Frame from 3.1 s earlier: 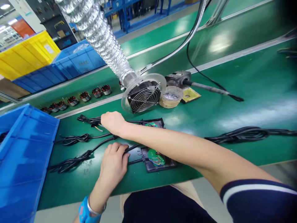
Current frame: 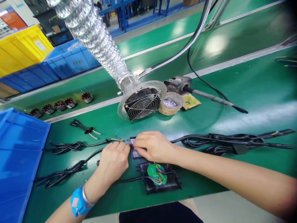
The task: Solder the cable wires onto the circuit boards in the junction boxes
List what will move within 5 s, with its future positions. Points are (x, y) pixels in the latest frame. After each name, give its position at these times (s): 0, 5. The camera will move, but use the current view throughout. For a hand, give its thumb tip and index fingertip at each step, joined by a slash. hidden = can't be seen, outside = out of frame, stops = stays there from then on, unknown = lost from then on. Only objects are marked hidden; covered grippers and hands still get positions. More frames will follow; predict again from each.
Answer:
soldering iron: (205, 95) (273, 121)
short black cable with connector: (83, 128) (86, 137)
left hand: (125, 148)/(128, 149) (95, 133)/(94, 132)
right hand: (135, 147)/(137, 149) (248, 114)/(278, 113)

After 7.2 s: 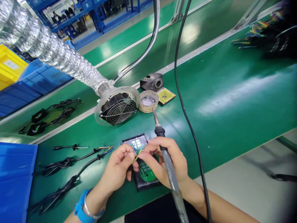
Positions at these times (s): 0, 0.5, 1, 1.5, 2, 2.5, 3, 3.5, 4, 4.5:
soldering iron: (168, 165) (155, 172) (182, 144) (181, 142) (182, 142) (182, 149) (165, 153) (177, 149) (184, 152) (176, 164)
short black cable with connector: (129, 162) (123, 153) (112, 152) (111, 150) (111, 150) (113, 151) (111, 152) (112, 151) stops
left hand: (138, 151)/(133, 157) (131, 144)/(132, 147) (129, 142)/(131, 142) (129, 141)/(131, 139) (129, 141)/(131, 139) (128, 141)/(131, 139) (132, 148)/(134, 148) (131, 144)/(136, 143) stops
right hand: (142, 153)/(149, 144) (141, 168)/(138, 166) (163, 143)/(154, 138) (161, 142)/(152, 137) (162, 142)/(152, 136) (166, 146)/(154, 139) (153, 143)/(144, 134) (162, 145)/(153, 131) (164, 151)/(154, 143) (164, 156)/(153, 151)

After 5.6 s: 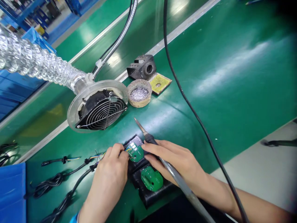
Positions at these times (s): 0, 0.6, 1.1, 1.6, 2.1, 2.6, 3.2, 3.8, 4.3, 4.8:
soldering iron: (173, 172) (200, 173) (191, 171) (179, 191) (187, 189) (185, 195) (208, 142) (159, 184) outside outside
black junction box with circuit board: (135, 151) (137, 151) (137, 151) (137, 151) (137, 151) (137, 151) (137, 151) (131, 155) (128, 149) (128, 149)
short black cable with connector: (114, 164) (117, 166) (118, 167) (120, 172) (121, 171) (120, 172) (116, 181) (112, 166) stops
short black cable with connector: (59, 160) (59, 160) (59, 160) (59, 160) (59, 160) (59, 160) (59, 160) (58, 165) outside (143, 218)
left hand: (123, 157)/(127, 159) (126, 155)/(133, 153) (125, 155)/(132, 154) (127, 157)/(133, 155) (129, 156)/(133, 153) (128, 156)/(132, 154) (126, 157)/(130, 156) (68, 168)/(73, 164) (132, 213)/(125, 208) (151, 201)/(149, 198)
right hand: (152, 156)/(143, 149) (170, 163)/(155, 153) (167, 164)/(153, 158) (165, 176)/(151, 172) (164, 171)/(153, 167) (167, 178)/(158, 178) (169, 125)/(163, 113) (141, 171)/(130, 171) (141, 196)/(136, 191) (159, 194)/(162, 188)

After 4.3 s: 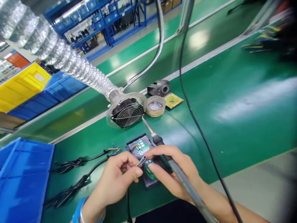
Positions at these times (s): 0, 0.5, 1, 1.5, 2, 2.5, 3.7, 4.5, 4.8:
soldering iron: (180, 175) (200, 177) (202, 186) (218, 173) (206, 166) (202, 167) (207, 168) (208, 167) (208, 173)
short black cable with connector: (129, 189) (152, 188) (142, 188) (137, 179) (139, 178) (139, 178) (139, 175) stops
left hand: (146, 170)/(140, 173) (160, 165)/(157, 172) (143, 160)/(144, 164) (142, 164)/(146, 165) (142, 164)/(146, 165) (143, 164)/(146, 164) (145, 165)/(151, 164) (144, 163)/(151, 163) (145, 163)/(150, 161)
right hand: (153, 164)/(151, 154) (166, 163)/(169, 152) (172, 176)/(176, 173) (194, 169)/(178, 159) (181, 167)/(169, 160) (181, 168)/(168, 160) (188, 167)/(174, 159) (186, 167)/(172, 160) (186, 170)/(172, 163)

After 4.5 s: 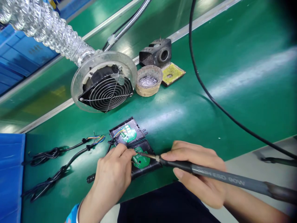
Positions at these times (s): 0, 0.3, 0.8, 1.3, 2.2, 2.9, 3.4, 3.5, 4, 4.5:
soldering iron: (211, 173) (210, 181) (208, 193) (217, 194) (188, 185) (219, 187) (214, 183) (215, 182) (220, 189) (224, 186)
short black cable with connector: (122, 167) (121, 167) (122, 167) (122, 167) (116, 170) stops
left hand: (127, 156)/(135, 154) (129, 155)/(135, 152) (128, 155)/(134, 152) (128, 155)/(135, 152) (137, 157)/(138, 158) (134, 157)/(136, 161) (134, 156)/(136, 161) (134, 156)/(137, 160) (135, 155)/(136, 160) (135, 157)/(136, 160)
right hand: (178, 167)/(162, 160) (178, 171)/(161, 166) (179, 178)/(162, 171) (189, 182)/(171, 172) (160, 158)/(153, 151) (183, 178)/(169, 170) (181, 172)/(166, 167) (181, 171)/(166, 167) (186, 175)/(171, 173) (188, 167)/(184, 154)

